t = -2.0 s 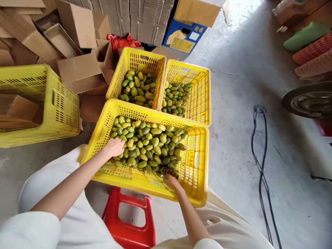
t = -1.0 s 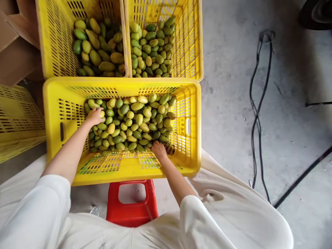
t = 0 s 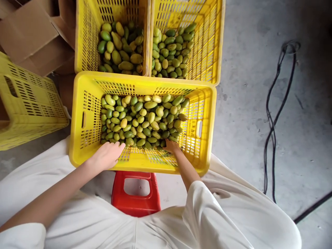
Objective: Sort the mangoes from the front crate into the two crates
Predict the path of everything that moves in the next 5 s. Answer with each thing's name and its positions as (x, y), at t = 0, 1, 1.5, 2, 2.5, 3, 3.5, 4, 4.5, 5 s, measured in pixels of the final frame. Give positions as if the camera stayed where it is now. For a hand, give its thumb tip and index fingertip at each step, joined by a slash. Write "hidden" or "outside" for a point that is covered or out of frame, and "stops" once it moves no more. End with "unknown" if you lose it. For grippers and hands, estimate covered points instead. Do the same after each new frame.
yellow mango: hidden (126, 129) (121, 121) (116, 128) (109, 107) (86, 97) (103, 100) (96, 104) (109, 109) (106, 112)
green mango: hidden (169, 135) (169, 127) (167, 128) (181, 125) (190, 119) (195, 122) (197, 112) (197, 121) (194, 113)
left hand: (114, 155)/(121, 151) (133, 136)/(132, 122) (121, 111)/(124, 115) (123, 116)/(122, 121) (105, 99)/(109, 98) (81, 76)/(92, 92) (98, 90)/(108, 92) (99, 85)/(98, 96) (103, 98)/(113, 100) (109, 98)/(109, 102)
right hand: (162, 148)/(165, 141) (170, 136)/(168, 128) (177, 121)/(165, 119) (171, 123)/(164, 119) (182, 112)/(177, 119) (189, 114)/(189, 115) (190, 109)/(191, 111) (203, 100)/(197, 106) (194, 105)/(193, 112) (200, 102)/(185, 110)

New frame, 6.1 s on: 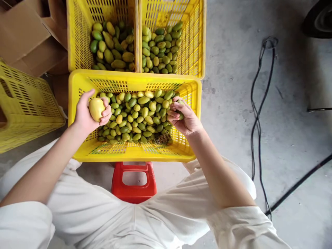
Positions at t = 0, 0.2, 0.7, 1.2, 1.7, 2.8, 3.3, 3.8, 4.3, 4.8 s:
yellow mango: (96, 109) (97, 104) (95, 107) (106, 104) (98, 112) (108, 104) (95, 102) (107, 105) (108, 103) (98, 101)
green mango: (179, 111) (179, 109) (179, 116) (170, 108) (180, 109) (169, 110) (173, 111) (172, 111) (167, 109) (175, 114)
left hand: (99, 91)/(101, 101) (91, 84)/(99, 95) (102, 92)/(100, 96) (108, 98)/(105, 95) (108, 99)/(102, 101) (107, 97)/(107, 96) (95, 86)/(97, 97) (105, 97)/(109, 96) (111, 98)/(114, 96) (99, 86)/(103, 96)
right hand: (173, 104)/(175, 101) (177, 98)/(176, 99) (172, 105)/(178, 105) (174, 102)/(168, 101) (169, 106)/(175, 104) (167, 106)/(168, 102) (171, 99)/(175, 109) (175, 98)/(170, 103) (167, 102)/(169, 107) (171, 102)/(174, 106)

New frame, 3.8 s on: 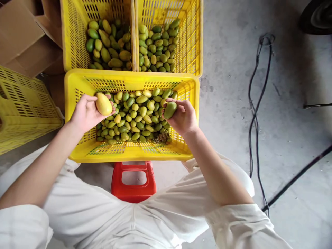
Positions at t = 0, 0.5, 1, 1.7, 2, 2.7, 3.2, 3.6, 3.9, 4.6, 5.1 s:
yellow mango: (104, 104) (105, 103) (95, 101) (100, 96) (98, 97) (92, 109) (105, 103) (97, 107) (96, 108) (96, 108) (104, 103)
green mango: (170, 110) (165, 108) (173, 113) (174, 100) (186, 107) (182, 112) (176, 105) (178, 107) (178, 107) (173, 105) (176, 106)
left hand: (102, 96)/(106, 96) (108, 98)/(112, 96) (95, 86)/(100, 96) (96, 88)/(98, 89) (88, 85)/(94, 91) (96, 89)/(95, 103) (102, 91)/(107, 96) (106, 103)/(99, 100) (97, 87)/(99, 101) (104, 95)/(98, 97) (99, 95)/(103, 94)
right hand: (173, 97)/(168, 101) (164, 101)/(167, 106) (169, 101)/(172, 105) (179, 91)/(173, 93) (187, 84)/(175, 100) (183, 89)/(179, 105) (177, 92)/(172, 96) (173, 98)/(179, 99) (179, 92)/(174, 96) (174, 98)/(173, 95) (176, 94)/(172, 97)

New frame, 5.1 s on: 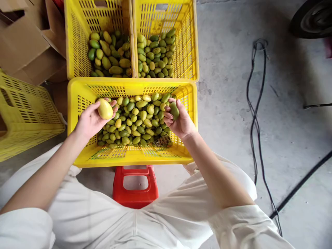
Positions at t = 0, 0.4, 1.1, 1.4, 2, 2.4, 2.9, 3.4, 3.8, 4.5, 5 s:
yellow mango: (105, 109) (100, 115) (98, 114) (99, 113) (100, 115) (106, 109) (104, 110) (102, 112) (107, 113) (108, 115) (110, 113)
green mango: (174, 110) (173, 118) (170, 116) (168, 114) (169, 116) (165, 119) (161, 114) (165, 115) (168, 117) (164, 117) (157, 112)
left hand: (100, 101)/(104, 100) (108, 104)/(102, 105) (105, 103)/(100, 104) (102, 101)/(102, 104) (107, 108)/(104, 106) (105, 104)/(106, 102) (102, 106)/(106, 102) (110, 110)/(107, 106) (108, 108)/(107, 107) (113, 113)/(112, 109) (111, 109)/(114, 105)
right hand: (174, 99)/(170, 101) (168, 107)/(171, 107) (164, 109)/(166, 109) (166, 107)/(166, 105) (165, 106)/(166, 108) (161, 114)/(163, 112) (162, 113)/(159, 107) (164, 107)/(160, 106) (162, 113)/(161, 110) (158, 116)/(158, 112) (159, 112)/(155, 105)

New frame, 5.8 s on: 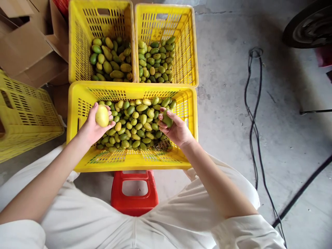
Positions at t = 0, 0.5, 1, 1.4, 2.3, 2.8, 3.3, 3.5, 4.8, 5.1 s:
yellow mango: (102, 116) (109, 112) (103, 113) (103, 115) (101, 116) (98, 121) (106, 113) (104, 116) (106, 112) (108, 110)
green mango: (168, 118) (163, 115) (175, 117) (171, 118) (172, 117) (173, 122) (165, 117) (170, 119) (164, 117) (169, 118)
left hand: (102, 101)/(106, 110) (104, 106)/(110, 107) (98, 101)/(100, 107) (103, 107)/(104, 108) (103, 105)/(102, 108) (97, 105)/(103, 113) (106, 106)/(104, 107) (103, 103)/(102, 105) (107, 104)/(108, 107) (110, 107)/(105, 109)
right hand: (166, 110)/(162, 111) (164, 114)/(164, 111) (176, 101)/(170, 115) (170, 103)/(166, 113) (176, 101)/(169, 113) (171, 105)/(170, 116) (164, 111)/(165, 115) (168, 106)/(167, 117) (163, 112)/(161, 108) (169, 106)/(167, 114)

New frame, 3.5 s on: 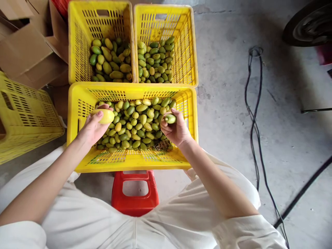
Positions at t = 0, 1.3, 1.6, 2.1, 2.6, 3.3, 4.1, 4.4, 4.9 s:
yellow mango: (104, 116) (106, 113) (108, 110) (106, 120) (105, 122) (104, 121) (110, 116) (108, 118) (101, 118)
green mango: (170, 119) (164, 117) (169, 118) (174, 125) (167, 124) (168, 120) (168, 121) (169, 120) (161, 118)
left hand: (103, 104)/(102, 106) (106, 104)/(108, 107) (110, 107)/(105, 109) (110, 114)/(106, 112) (106, 110)/(109, 115) (113, 112)/(109, 112) (109, 112)/(108, 113) (108, 112)/(107, 114) (101, 106)/(107, 113)
right hand: (168, 106)/(167, 117) (163, 112)/(161, 108) (168, 106)/(167, 114) (169, 112)/(173, 116) (168, 112)/(167, 114) (165, 113)/(166, 109) (168, 108)/(163, 113) (168, 110)/(165, 115) (163, 116)/(161, 112)

